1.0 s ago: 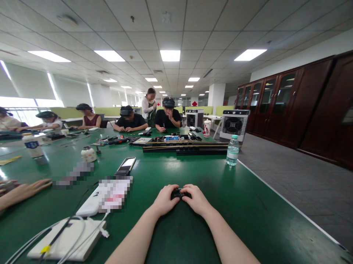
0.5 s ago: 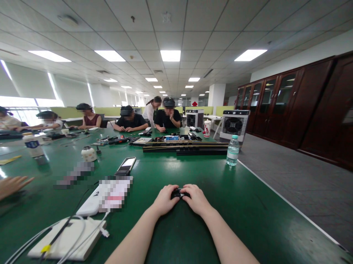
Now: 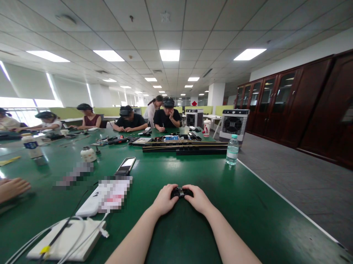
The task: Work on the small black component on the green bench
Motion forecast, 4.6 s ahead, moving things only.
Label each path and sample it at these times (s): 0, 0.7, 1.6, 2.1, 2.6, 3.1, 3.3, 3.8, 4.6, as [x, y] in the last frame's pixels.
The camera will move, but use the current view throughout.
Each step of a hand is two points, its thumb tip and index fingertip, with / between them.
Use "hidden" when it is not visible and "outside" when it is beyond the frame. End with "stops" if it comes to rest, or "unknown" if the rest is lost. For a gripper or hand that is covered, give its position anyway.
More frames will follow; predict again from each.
tiny metal-tipped insert: [181, 193] [181, 193] hidden hidden [185, 185] [190, 181] [191, 180] [191, 180] [185, 184]
right hand: [187, 197]/[182, 188] [186, 196]/[182, 188] [184, 199]/[181, 191] [184, 198]/[181, 193] [185, 188]/[185, 184] [190, 182]/[191, 178] [192, 181]/[191, 178] [192, 180]/[192, 178] [185, 185]/[186, 182]

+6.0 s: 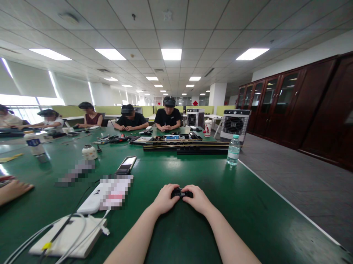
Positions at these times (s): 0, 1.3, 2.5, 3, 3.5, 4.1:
tiny metal-tipped insert: [183, 194] [182, 193] [181, 191] [183, 193] [184, 187] [192, 180]
right hand: [185, 199]/[181, 192] [186, 197]/[182, 190] [184, 197]/[182, 190] [184, 198]/[182, 192] [185, 191]/[184, 187] [193, 180]/[193, 179]

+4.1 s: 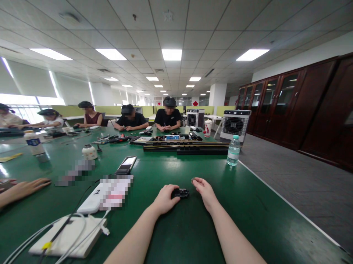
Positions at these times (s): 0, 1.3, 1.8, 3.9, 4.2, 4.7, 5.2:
tiny metal-tipped insert: [192, 180] [188, 182] [183, 191] stops
right hand: [193, 180]/[193, 179] [188, 184]/[189, 180] [184, 195]/[182, 191] [186, 198]/[182, 190] stops

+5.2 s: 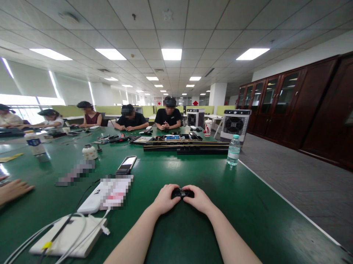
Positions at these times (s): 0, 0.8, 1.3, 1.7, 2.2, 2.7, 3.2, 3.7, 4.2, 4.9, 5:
tiny metal-tipped insert: [182, 193] [183, 193] [186, 184] [191, 180] [193, 180] [193, 179] [188, 181] [182, 187] [182, 192] stops
right hand: [186, 199]/[182, 190] [184, 198]/[182, 193] [186, 187]/[186, 183] [191, 181]/[192, 178] [194, 180]/[193, 177] [194, 179]/[194, 177] [189, 181]/[189, 179] [185, 191]/[182, 186] [184, 196]/[180, 192] [186, 199]/[182, 191] [187, 198]/[183, 189]

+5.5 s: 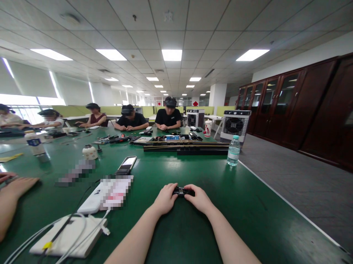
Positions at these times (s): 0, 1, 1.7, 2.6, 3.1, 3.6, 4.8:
tiny metal-tipped insert: [181, 191] [180, 192] [181, 191] [182, 194] [184, 189] [187, 185] [189, 182]
right hand: [186, 196]/[183, 189] [187, 195]/[184, 189] [187, 194]/[183, 189] [184, 198]/[182, 193] [185, 193]/[183, 190] [188, 187]/[188, 185] [190, 182]/[190, 180]

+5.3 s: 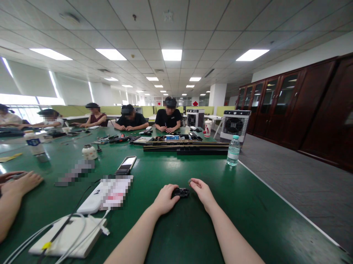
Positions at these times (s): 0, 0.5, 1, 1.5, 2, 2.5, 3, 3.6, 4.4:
tiny metal-tipped insert: [190, 181] [189, 181] [185, 184] [182, 191] stops
right hand: [190, 182]/[190, 180] [189, 182]/[190, 180] [187, 186]/[185, 182] [184, 195]/[180, 192] [185, 198]/[181, 191] [188, 196]/[183, 188] [188, 194]/[184, 187] stops

